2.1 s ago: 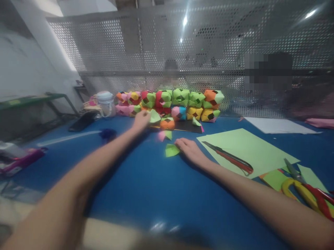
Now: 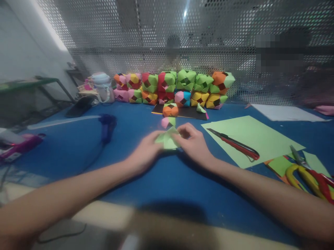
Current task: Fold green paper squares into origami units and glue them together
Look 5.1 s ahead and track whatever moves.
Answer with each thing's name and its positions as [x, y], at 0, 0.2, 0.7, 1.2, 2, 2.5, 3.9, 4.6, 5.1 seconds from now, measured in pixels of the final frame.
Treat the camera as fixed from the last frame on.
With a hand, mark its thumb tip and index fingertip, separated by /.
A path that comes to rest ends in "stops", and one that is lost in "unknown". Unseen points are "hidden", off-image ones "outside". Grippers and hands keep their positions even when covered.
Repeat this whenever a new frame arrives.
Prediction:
light green folded origami paper: [168, 140] [168, 139] [167, 147] [167, 150] [166, 149] [164, 143] [168, 145] [165, 148] [166, 149]
left hand: [166, 145]/[171, 136] [164, 145]/[170, 134] [165, 137]/[175, 140] [166, 147]/[171, 143] [166, 146]/[167, 145] [165, 142]/[166, 135] [166, 139]/[171, 140] [166, 146]/[163, 147] [167, 145]/[166, 146]
right hand: [174, 135]/[177, 137] [176, 134]/[177, 137] [171, 139]/[171, 142] [168, 141]/[172, 147] [168, 142]/[173, 148] [170, 139]/[176, 147] [173, 141]/[175, 146] [168, 146]/[169, 148] [171, 142]/[171, 147]

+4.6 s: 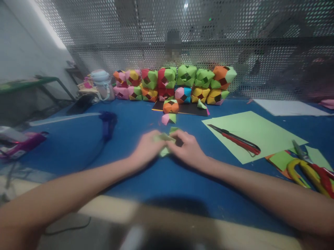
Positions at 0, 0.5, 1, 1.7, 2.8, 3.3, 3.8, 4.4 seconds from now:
light green folded origami paper: [165, 144] [166, 145] [166, 143] [164, 133] [90, 139] [122, 132] [126, 135] [127, 139]
blue hot glue gun: [109, 122] [109, 122] [109, 122] [109, 122] hidden [141, 135] [137, 139] [137, 141]
left hand: [166, 142]/[164, 143] [167, 141]/[167, 142] [166, 141]/[166, 140] [159, 133]/[160, 130] [83, 139]/[83, 134] [121, 135]/[124, 130] [126, 137]/[130, 132] [127, 140]/[131, 137]
right hand: [168, 142]/[169, 144] [171, 138]/[171, 143] [171, 140]/[177, 146] [177, 133]/[174, 138] [128, 130]/[129, 136] [132, 145]/[136, 146] [136, 149]/[138, 149] [137, 149]/[139, 151]

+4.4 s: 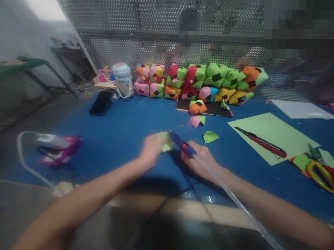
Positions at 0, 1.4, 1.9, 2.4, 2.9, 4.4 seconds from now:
blue hot glue gun: [183, 145] [184, 146] [187, 145] [188, 144] [186, 144] [191, 133]
right hand: [185, 153]/[187, 155] [185, 153]/[187, 156] [186, 152]/[189, 155] [187, 150]/[190, 154] [185, 151]/[189, 155] [189, 142]/[196, 144]

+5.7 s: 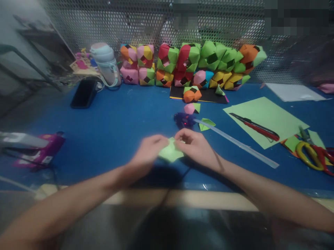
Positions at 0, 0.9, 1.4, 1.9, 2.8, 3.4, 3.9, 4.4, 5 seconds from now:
light green folded origami paper: [171, 150] [173, 152] [173, 149] [172, 145] [170, 146] [169, 142] [164, 136] [160, 134] [160, 136]
blue hot glue gun: [184, 121] [184, 121] [184, 121] [184, 121] [184, 121] [184, 121] [186, 122] [185, 137] [181, 139]
left hand: [169, 143]/[170, 145] [173, 142]/[171, 146] [172, 141]/[168, 145] [171, 141]/[166, 143] [172, 142]/[168, 141] [171, 139]/[167, 136] [164, 136]/[163, 133] [159, 134]/[159, 131] [159, 135]/[161, 133]
right hand: [176, 143]/[176, 143] [178, 144]/[175, 143] [177, 142]/[175, 144] [178, 141]/[176, 143] [176, 141]/[177, 145] [175, 140]/[180, 149] [183, 128]/[186, 127] [180, 141]/[182, 142] [181, 143]/[183, 145]

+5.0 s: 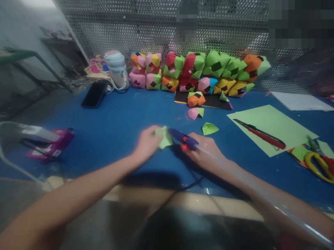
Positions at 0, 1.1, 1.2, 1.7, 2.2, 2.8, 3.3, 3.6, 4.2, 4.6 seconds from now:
light green folded origami paper: [164, 137] [164, 137] [165, 137] [165, 138] [165, 136] [170, 143] [176, 148] [176, 149] [176, 153] [176, 155]
blue hot glue gun: [184, 140] [187, 141] [187, 141] [188, 141] [193, 127] [190, 127] stops
left hand: [163, 136]/[165, 134] [163, 136]/[165, 135] [163, 136]/[165, 135] [163, 136]/[165, 135] [165, 136]/[165, 132] [172, 141]/[170, 139] [174, 141]/[173, 142] [174, 142]/[174, 143] [175, 144]/[174, 147] [174, 145]/[174, 148]
right hand: [184, 144]/[186, 147] [186, 144]/[190, 148] [186, 144]/[190, 148] [185, 145]/[190, 148] [189, 132]/[189, 135] [186, 145]/[188, 148] [183, 143]/[182, 143] [183, 145]/[180, 145] [181, 146]/[178, 147] [181, 145]/[179, 149]

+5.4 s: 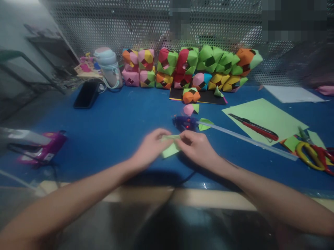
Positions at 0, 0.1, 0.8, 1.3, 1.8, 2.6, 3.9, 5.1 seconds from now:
light green folded origami paper: [170, 146] [170, 147] [165, 135] [161, 133] [160, 136] [160, 137] [160, 135] [172, 146]
blue hot glue gun: [185, 124] [185, 124] [190, 126] [188, 126] [181, 137] [182, 136] [188, 123] [186, 122]
left hand: [172, 141]/[170, 139] [173, 141]/[173, 141] [163, 131]/[163, 132] [159, 130]/[159, 131] [159, 132]/[160, 134] [159, 132]/[160, 134] [161, 132]/[159, 130] [171, 139]/[169, 141]
right hand: [178, 140]/[180, 146] [177, 141]/[179, 147] [191, 133]/[199, 134] [183, 134]/[184, 135] [180, 141]/[183, 145] [180, 142]/[184, 145] [187, 131]/[197, 137] [179, 141]/[176, 142]

